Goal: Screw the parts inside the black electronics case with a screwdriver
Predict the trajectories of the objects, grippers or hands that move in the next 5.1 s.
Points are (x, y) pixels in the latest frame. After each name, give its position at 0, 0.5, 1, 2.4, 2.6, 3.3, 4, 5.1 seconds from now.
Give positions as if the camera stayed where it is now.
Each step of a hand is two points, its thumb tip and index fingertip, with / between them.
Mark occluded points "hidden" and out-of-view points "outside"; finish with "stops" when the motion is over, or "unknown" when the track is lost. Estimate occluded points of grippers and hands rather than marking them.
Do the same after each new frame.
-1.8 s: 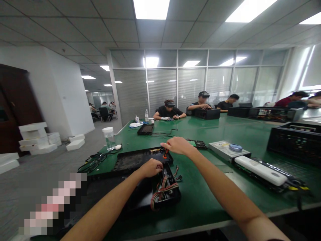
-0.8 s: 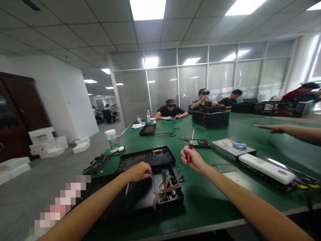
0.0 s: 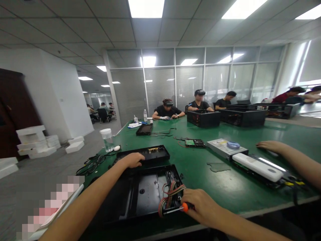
orange-handled screwdriver: (183, 208) (184, 174) (185, 155) (179, 160) (179, 155) (180, 158) (174, 160) (178, 157)
black case panel with ribbon cables: (134, 199) (129, 159) (131, 162) stops
black case panel with small gold board: (142, 158) (138, 164) hidden (133, 193) stops
left hand: (141, 165)/(144, 163) (134, 178)/(136, 177) unknown
right hand: (186, 209)/(183, 211) (168, 167)/(164, 166) (185, 159)/(183, 158) (178, 163)/(177, 163) (179, 158)/(180, 159) (185, 146)/(186, 152) (175, 151)/(179, 154) (183, 146)/(183, 152)

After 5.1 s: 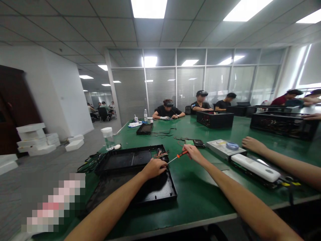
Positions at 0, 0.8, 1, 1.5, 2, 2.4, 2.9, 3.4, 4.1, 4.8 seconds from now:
orange-handled screwdriver: (179, 156) (189, 147) (175, 169) (182, 209) (188, 168) (191, 149) (174, 161) (176, 169) (169, 163) (173, 156)
black case panel with ribbon cables: (131, 161) (131, 161) (132, 159) (132, 160) (130, 169) (133, 195) (130, 190) stops
black case panel with small gold board: (133, 191) (133, 191) (133, 189) (137, 191) (145, 151) (144, 156) stops
left hand: (166, 169)/(167, 167) (161, 160)/(160, 157) (146, 159)/(143, 158) (141, 167)/(142, 164) (140, 183)/(140, 180) (139, 216)/(139, 213) (146, 175)/(144, 170) (145, 167)/(149, 162) (157, 163)/(158, 164) (162, 167)/(164, 169)
right hand: (183, 145)/(183, 151) (182, 149)/(185, 150) (173, 171)/(172, 170) (179, 201)/(182, 202) (174, 164)/(168, 157) (185, 150)/(183, 151) (172, 166)/(169, 157) (181, 177)/(181, 178) (170, 168)/(171, 172) (174, 162)/(174, 161)

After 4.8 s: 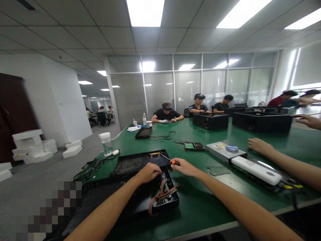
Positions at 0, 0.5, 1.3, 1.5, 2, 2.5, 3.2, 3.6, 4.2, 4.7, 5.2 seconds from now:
orange-handled screwdriver: (172, 161) (175, 160) (173, 164) (171, 164) (164, 159) (168, 160) (173, 182) (188, 223) (187, 174) (187, 155) (185, 157)
black case panel with ribbon cables: (126, 197) (126, 197) (126, 197) (126, 197) (126, 197) (126, 197) (125, 200) (134, 205) (131, 158) (132, 167) (132, 167)
black case panel with small gold board: (141, 163) (141, 163) (141, 163) (141, 163) (141, 163) (141, 163) (141, 163) (143, 163) (135, 178) (135, 198) (134, 199)
left hand: (161, 173)/(162, 175) (159, 174)/(161, 174) (160, 173)/(163, 173) (160, 172)/(163, 173) (159, 175)/(161, 175) (159, 175)/(161, 175) (144, 172)/(147, 172) (143, 173)/(145, 171) (134, 198)/(133, 200) (143, 217)/(142, 209) (164, 180)/(166, 182)
right hand: (173, 167)/(173, 166) (180, 153)/(181, 156) (177, 158)/(178, 161) (175, 159)/(176, 161) (161, 151)/(166, 150) (167, 151)/(172, 155) (172, 186)/(171, 185) (189, 215)/(185, 212) (170, 170)/(166, 167) (185, 158)/(183, 158) (182, 160)/(184, 164)

